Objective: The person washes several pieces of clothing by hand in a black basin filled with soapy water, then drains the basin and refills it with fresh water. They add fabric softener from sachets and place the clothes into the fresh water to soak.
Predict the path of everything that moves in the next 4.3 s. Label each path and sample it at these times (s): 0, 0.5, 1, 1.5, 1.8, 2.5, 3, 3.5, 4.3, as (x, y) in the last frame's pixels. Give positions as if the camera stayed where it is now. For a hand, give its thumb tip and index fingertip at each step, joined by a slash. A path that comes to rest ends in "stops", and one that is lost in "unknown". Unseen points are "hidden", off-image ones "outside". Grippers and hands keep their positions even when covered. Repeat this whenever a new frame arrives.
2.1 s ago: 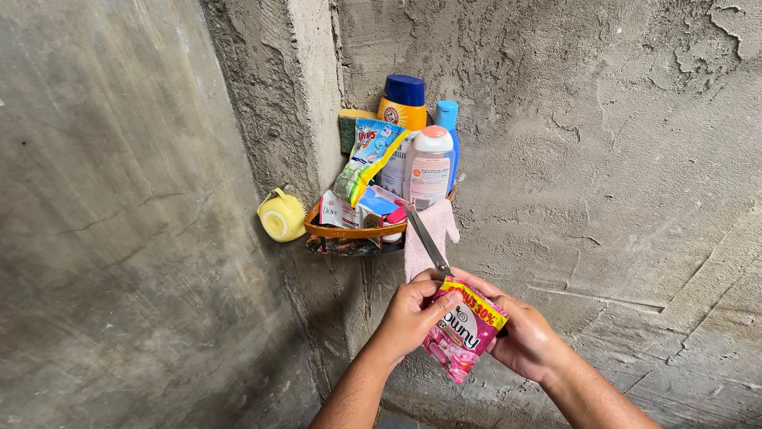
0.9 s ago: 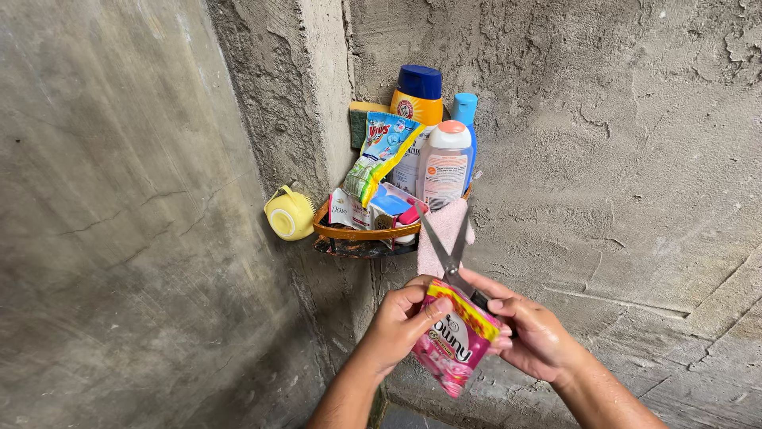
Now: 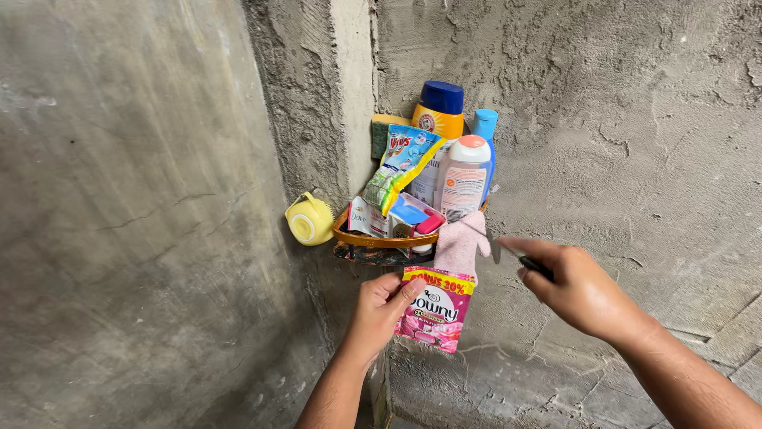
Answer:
black-handled scissors: (524, 260) (449, 261) (464, 230) (441, 250) (447, 252) (445, 250) (439, 251) (438, 252) (414, 256)
pink Downy sachet: (435, 310) (448, 314) (396, 290) (386, 285) (384, 288) (382, 287) (388, 286) (388, 286) (396, 287)
left hand: (419, 286)/(426, 288) (441, 294)/(443, 278) (382, 267)/(389, 268) (365, 262)/(376, 260) (365, 264)/(376, 263) (363, 263)/(374, 263) (372, 265)/(381, 263) (371, 264)/(382, 263) (381, 266)/(391, 266)
right hand: (524, 275)/(502, 238) (459, 276)/(440, 241) (488, 257)/(478, 231) (457, 270)/(448, 242) (454, 267)/(458, 241) (452, 264)/(476, 241) (449, 266)/(467, 241) (443, 266)/(456, 247) (423, 271)/(427, 246)

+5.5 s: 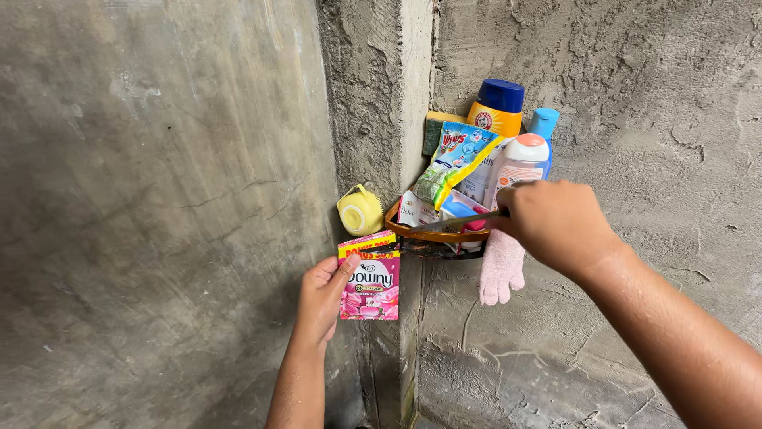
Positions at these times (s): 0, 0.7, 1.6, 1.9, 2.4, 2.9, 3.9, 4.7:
black-handled scissors: (482, 217) hidden (415, 208) hidden hidden hidden hidden hidden
pink Downy sachet: (370, 280) (403, 284) (418, 296) (522, 347) outside outside outside outside
left hand: (353, 259)/(364, 257) (390, 262)/(400, 265) (405, 275)/(412, 281) (510, 321)/(518, 324) outside outside outside outside
right hand: (488, 230)/(519, 222) (464, 180)/(474, 180) (446, 225)/(455, 218) (541, 369)/(553, 366) outside outside outside outside

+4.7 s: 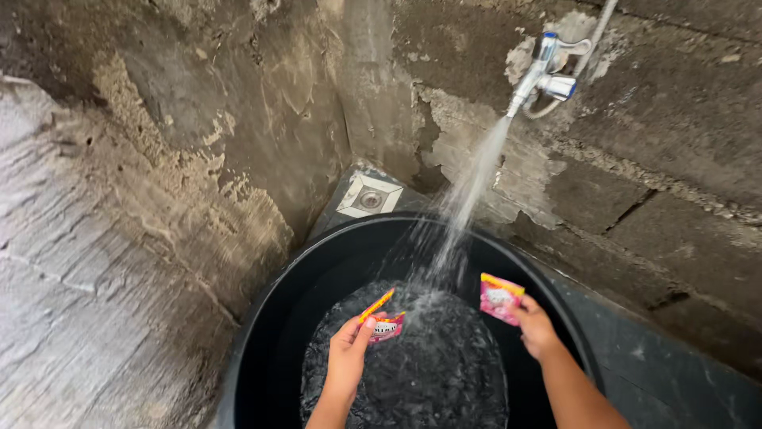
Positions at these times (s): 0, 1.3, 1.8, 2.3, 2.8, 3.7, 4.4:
pink Downy sachet: (385, 324) (398, 393) (396, 371) (391, 363) (388, 355) (374, 336) (373, 339)
pink Downy sachet: (500, 299) (450, 337) (418, 320) (415, 328) (409, 326) (446, 261) (457, 247)
left hand: (373, 321)/(384, 315) (395, 365)/(402, 361) (390, 352)/(396, 344) (384, 348)/(389, 344) (381, 342)/(387, 342) (365, 338)/(368, 331) (363, 335)/(368, 329)
right hand: (507, 305)/(508, 296) (459, 330)/(447, 323) (424, 324)/(425, 312) (425, 322)/(425, 323) (416, 324)/(421, 321) (454, 249)/(462, 247) (460, 239)/(460, 232)

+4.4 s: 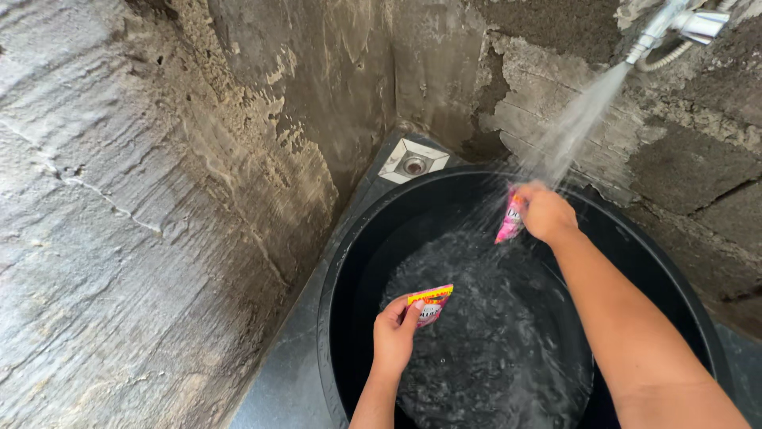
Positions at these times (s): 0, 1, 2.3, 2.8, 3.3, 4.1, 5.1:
pink Downy sachet: (429, 306) (429, 306) (432, 303) (434, 305) (435, 304) (421, 302) (455, 326)
pink Downy sachet: (513, 216) (508, 230) (496, 235) (493, 255) (520, 200) (502, 246) (498, 290)
left hand: (419, 301)/(422, 296) (421, 301)/(426, 296) (424, 298)/(427, 293) (425, 299)/(430, 294) (427, 298)/(431, 294) (420, 301)/(418, 297) (457, 323)/(452, 314)
right hand: (518, 207)/(518, 200) (521, 218)/(518, 218) (523, 227)/(513, 228) (511, 242)/(511, 241) (532, 194)/(527, 191) (528, 241)/(515, 237) (522, 279)/(515, 281)

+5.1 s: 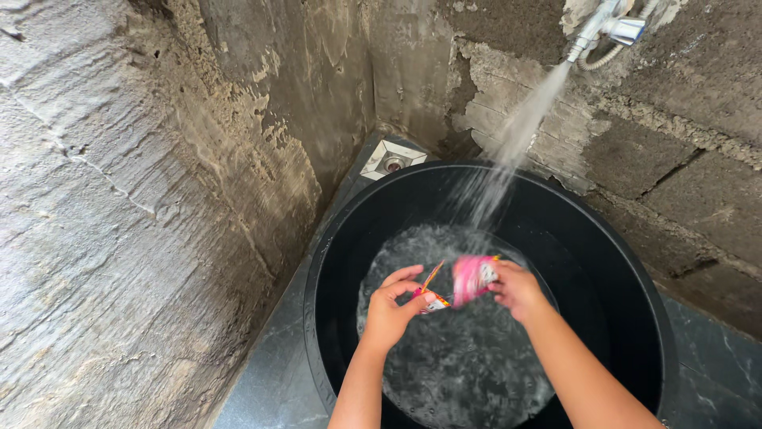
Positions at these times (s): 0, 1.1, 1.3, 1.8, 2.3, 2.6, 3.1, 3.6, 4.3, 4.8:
pink Downy sachet: (431, 300) (420, 288) (423, 292) (475, 224) (470, 226) (466, 230) (479, 227) (481, 213) (478, 211) (484, 206)
pink Downy sachet: (474, 276) (415, 258) (416, 258) (336, 288) (336, 284) (339, 283) stops
left hand: (432, 297)/(428, 291) (420, 280)/(412, 278) (422, 281)/(410, 274) (346, 309)/(330, 289) (348, 303)/(330, 286) stops
right hand: (495, 265)/(488, 267) (421, 292)/(429, 276) (423, 287)/(427, 280) (484, 208)/(491, 206) (491, 214)/(487, 211) (479, 240)/(467, 237) (479, 215)/(482, 213) (489, 209)/(486, 206) (486, 203)/(487, 198) (494, 212)/(477, 212)

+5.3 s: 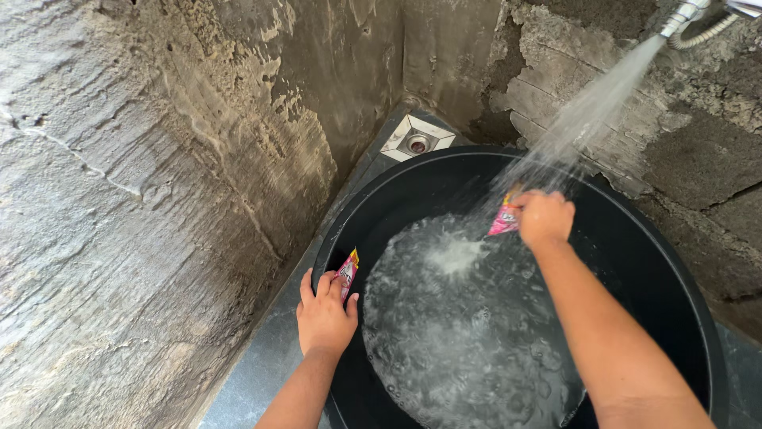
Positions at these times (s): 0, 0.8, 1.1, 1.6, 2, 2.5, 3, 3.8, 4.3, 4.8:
pink Downy sachet: (506, 216) (515, 209) (512, 209) (474, 232) (447, 277) (483, 286) (530, 298) hidden hidden hidden
pink Downy sachet: (346, 273) (346, 275) (346, 275) (345, 274) (373, 265) (426, 286) (524, 290) hidden hidden hidden
left hand: (354, 298)/(340, 279) (354, 298)/(339, 279) (354, 298)/(338, 279) (353, 296)/(338, 278) (377, 292)/(363, 271) (410, 285)/(408, 283) (530, 299)/(517, 257) unknown
right hand: (513, 214)/(515, 209) (522, 202)/(526, 198) (519, 201)/(523, 196) (499, 222)/(498, 221) (467, 283)/(454, 282) (438, 328)/(455, 289) (546, 310)/(543, 295) unknown

